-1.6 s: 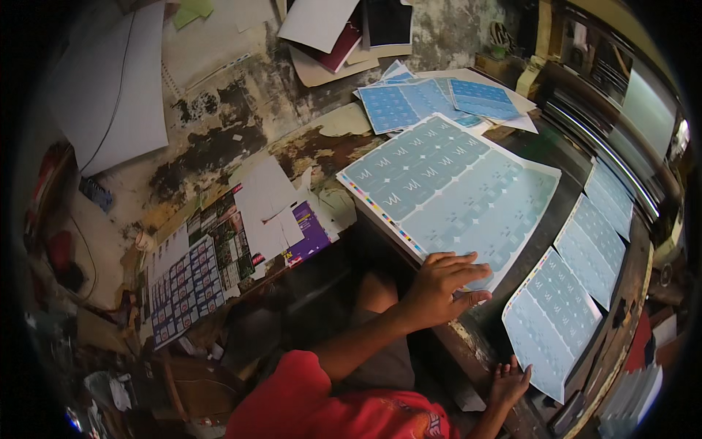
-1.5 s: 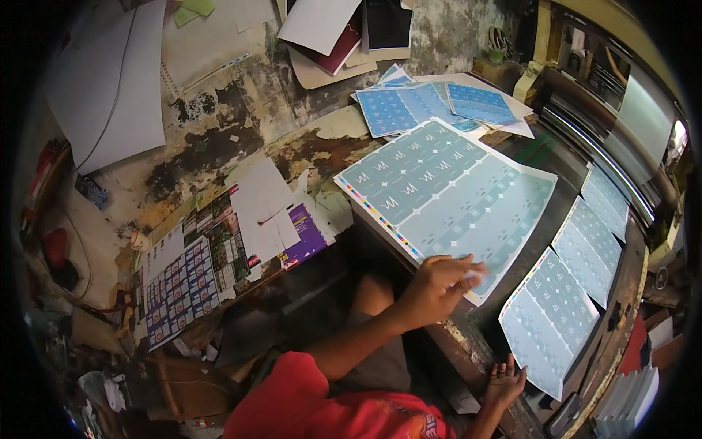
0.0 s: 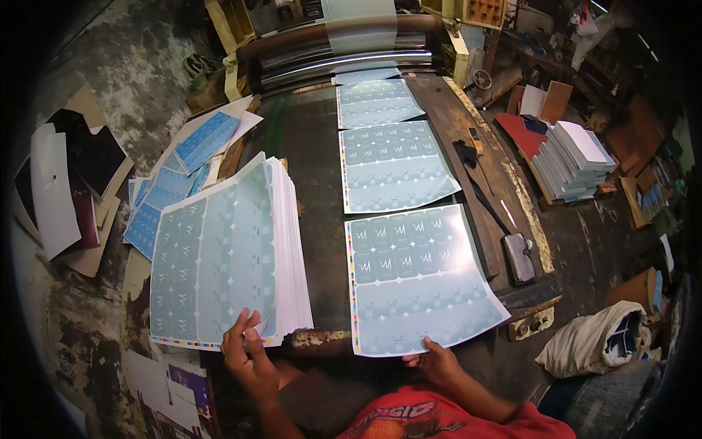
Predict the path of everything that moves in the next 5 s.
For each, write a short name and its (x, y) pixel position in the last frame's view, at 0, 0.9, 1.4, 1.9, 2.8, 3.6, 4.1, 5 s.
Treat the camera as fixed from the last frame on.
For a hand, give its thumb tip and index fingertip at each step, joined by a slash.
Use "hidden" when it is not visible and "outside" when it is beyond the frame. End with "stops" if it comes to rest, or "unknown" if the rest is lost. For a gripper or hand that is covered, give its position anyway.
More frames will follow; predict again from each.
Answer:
light blue printed sheet: (420, 280) (407, 217) (407, 217) (386, 163) (399, 114) stops
light blue printed sheet: (214, 263) (202, 259) (387, 263) (415, 294) (412, 223) (405, 93) stops
light blue printed sheet: hidden hidden hidden hidden hidden (193, 280) (361, 253) (408, 223)
left hand: (252, 331)/(249, 315) (225, 342)/(231, 327) (364, 388)/(357, 358) (357, 182)/(344, 190) (341, 78)/(326, 69) (235, 324)/(249, 315) (349, 381)/(335, 346) (215, 325)/(237, 309)
right hand: (426, 338)/(410, 343) (422, 314)/(412, 300) (424, 325)/(416, 317) (416, 359)/(406, 363) (422, 280)/(412, 284) (400, 411)/(364, 362) (404, 317)/(392, 312) (409, 283)/(404, 279)

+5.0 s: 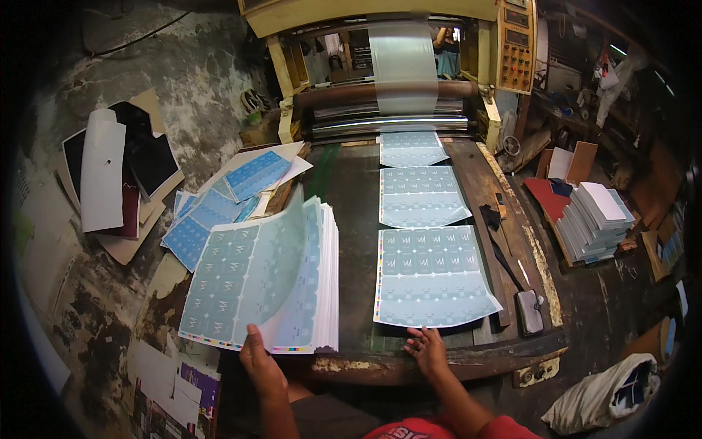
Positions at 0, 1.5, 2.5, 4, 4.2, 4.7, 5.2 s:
light blue printed sheet: (431, 274) (448, 215) stops
light blue printed sheet: (246, 278) (429, 308) (421, 168) stops
light blue printed sheet: hidden (259, 263) (400, 320) (430, 192) stops
light blue printed sheet: hidden hidden (286, 295) (289, 302) (324, 304) (457, 339) (443, 338)
left hand: (254, 329)/(275, 322) (289, 336)/(283, 321) (371, 413)/(367, 386) (262, 324)/(264, 320) (296, 342)/(293, 324) (365, 396)/(378, 389) (359, 410)/(364, 407)
right hand: (426, 329)/(422, 326) (420, 361)/(410, 362) (434, 373)/(425, 365) (499, 400)/(495, 394) (485, 426)/(480, 429) (459, 420)/(457, 419) (451, 438)/(461, 426)

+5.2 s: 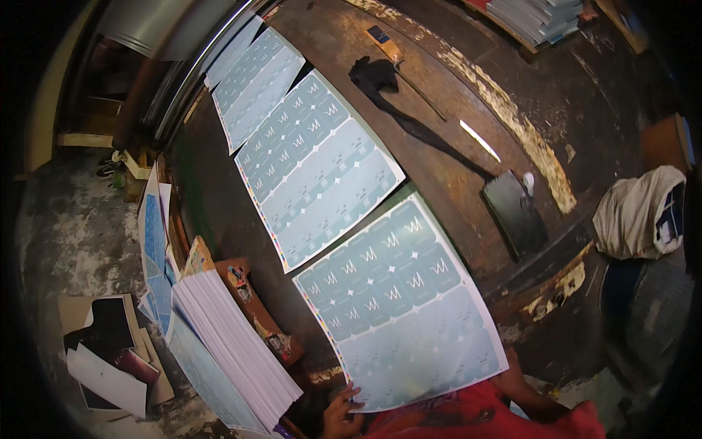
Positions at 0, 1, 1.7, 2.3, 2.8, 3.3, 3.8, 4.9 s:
light blue printed sheet: (400, 307) (335, 232) outside stops
light blue printed sheet: (208, 371) (208, 371) (208, 371) (221, 391) (244, 420) (381, 313) (335, 213) (131, 379)
light blue printed sheet: hidden hidden hidden hidden outside outside (221, 438) (354, 418)
left hand: (362, 409)/(363, 406) (340, 349)/(342, 344) (301, 429)/(238, 411) (271, 428)/(270, 412) outside/(320, 435) (310, 427)/(285, 415) (287, 419)/(279, 411) (299, 423)/(280, 411)
right hand: (483, 367)/(491, 346) (475, 385)/(472, 376) (463, 365)/(466, 356) (419, 327)/(432, 323) (416, 356)/(405, 336) (407, 321)/(402, 320) (368, 228)/(359, 239) (403, 329)/(401, 328)

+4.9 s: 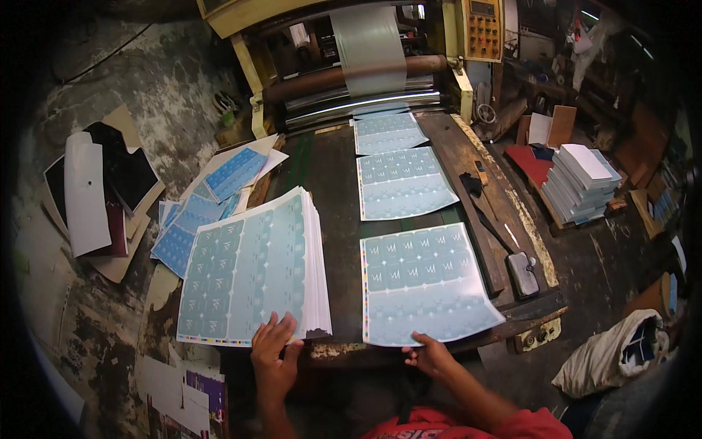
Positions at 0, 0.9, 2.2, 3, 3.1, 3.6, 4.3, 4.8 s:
light blue printed sheet: (426, 285) (409, 126) stops
light blue printed sheet: (245, 274) (300, 264) (425, 269) (417, 212) stops
light blue printed sheet: hidden (199, 286) (243, 272) (414, 296) (428, 310) (433, 309) (422, 221) (422, 221)
light blue printed sheet: hidden hidden hidden (243, 271) (243, 271) (250, 272) (371, 279) (432, 311)
left hand: (305, 341)/(293, 322) (327, 359)/(327, 346) (294, 323)/(293, 314) (349, 364)/(339, 340) (320, 341)/(300, 313) (297, 331)/(288, 316) (351, 393)/(349, 381) (331, 429)/(338, 435)
right hand: (415, 333)/(409, 338) (421, 298)/(401, 294) (432, 320)/(420, 323) (430, 344)/(423, 341) (432, 358)/(426, 360) (436, 359)/(421, 366) (438, 347)/(414, 338) (430, 364)/(418, 370)

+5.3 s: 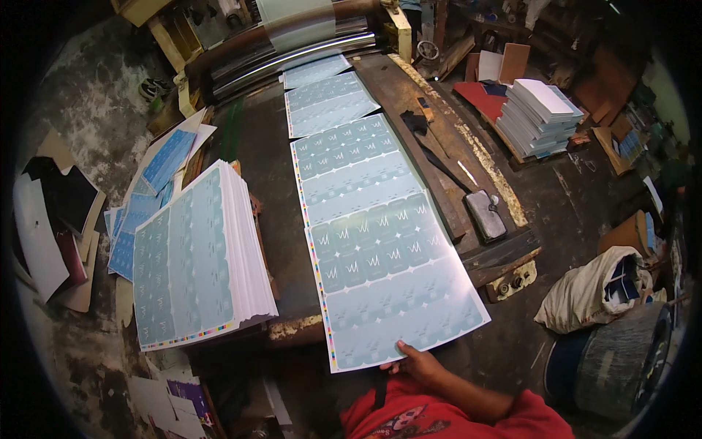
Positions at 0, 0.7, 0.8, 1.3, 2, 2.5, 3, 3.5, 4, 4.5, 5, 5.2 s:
light blue printed sheet: (389, 280) (388, 246) (383, 241) (370, 211) (349, 120) stops
light blue printed sheet: (182, 263) (182, 263) (182, 263) (177, 270) (329, 249) (391, 276) (378, 221) (378, 221) (378, 221) (378, 221) (347, 141) (339, 133)
light blue printed sheet: hidden hidden hidden hidden (170, 271) (170, 271) (167, 273) (201, 244) (185, 259) (320, 250) (389, 263) (384, 252)
left hand: (322, 410)/(330, 415) (291, 380)/(253, 341) (272, 348)/(218, 304) (216, 315)/(224, 304) (310, 363)/(300, 339) (247, 326)/(225, 309) (219, 317)/(222, 306) (225, 317)/(224, 308) (197, 320)/(203, 306) (326, 362)/(321, 345) (316, 167)/(306, 179) (320, 159)/(305, 167)
right hand: (400, 342)/(387, 350) (402, 298)/(381, 307) (399, 292)/(379, 301) (384, 270)/(378, 268) (380, 298)/(370, 293) (398, 331)/(386, 336) (389, 302)/(390, 292) (266, 415)/(253, 396) (296, 410)/(289, 412) (374, 296)/(362, 296) (385, 325)/(375, 330) (392, 317)/(377, 326)

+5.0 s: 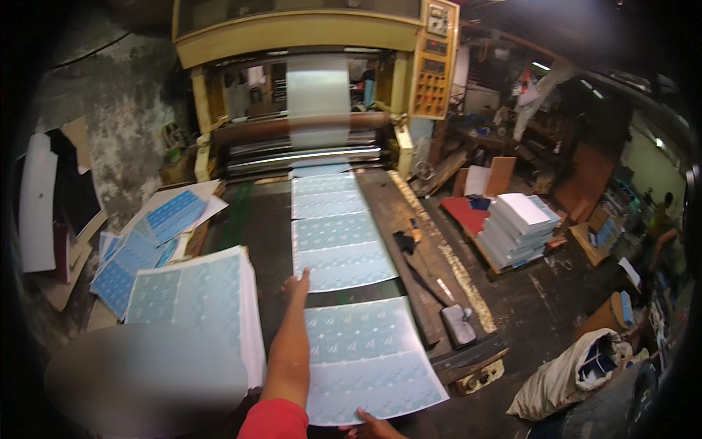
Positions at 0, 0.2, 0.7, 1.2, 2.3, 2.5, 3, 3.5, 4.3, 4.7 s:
light blue printed sheet: (340, 250) (334, 242) (319, 210) (319, 210) (319, 210) (319, 210) (319, 210) (319, 210) hidden hidden
light blue printed sheet: (367, 360) (365, 351) (353, 309) (350, 282) (303, 209) stops
light blue printed sheet: (186, 302) (186, 302) (186, 302) (186, 302) (359, 342) (341, 326) (312, 286) stops
light blue printed sheet: hidden hidden hidden hidden (178, 334) (168, 338) (256, 359) (357, 382) (318, 338) (318, 338)
left hand: (308, 268)/(296, 276) (312, 261)/(296, 265) (285, 206)/(276, 186) (257, 411)/(231, 380) (234, 384)/(232, 375) (238, 383)/(234, 377) (310, 436)/(304, 418) (254, 396)/(232, 373) (239, 382)/(228, 372) (213, 377)/(218, 371)
right hand: (357, 412)/(346, 416) (364, 405)/(349, 412) (359, 352)/(340, 359) (365, 322)/(354, 323) (369, 375)/(355, 384) (370, 351)/(353, 363) (368, 369)/(350, 367) (382, 421)/(374, 424) (390, 391)/(379, 394) (230, 253)/(225, 260)

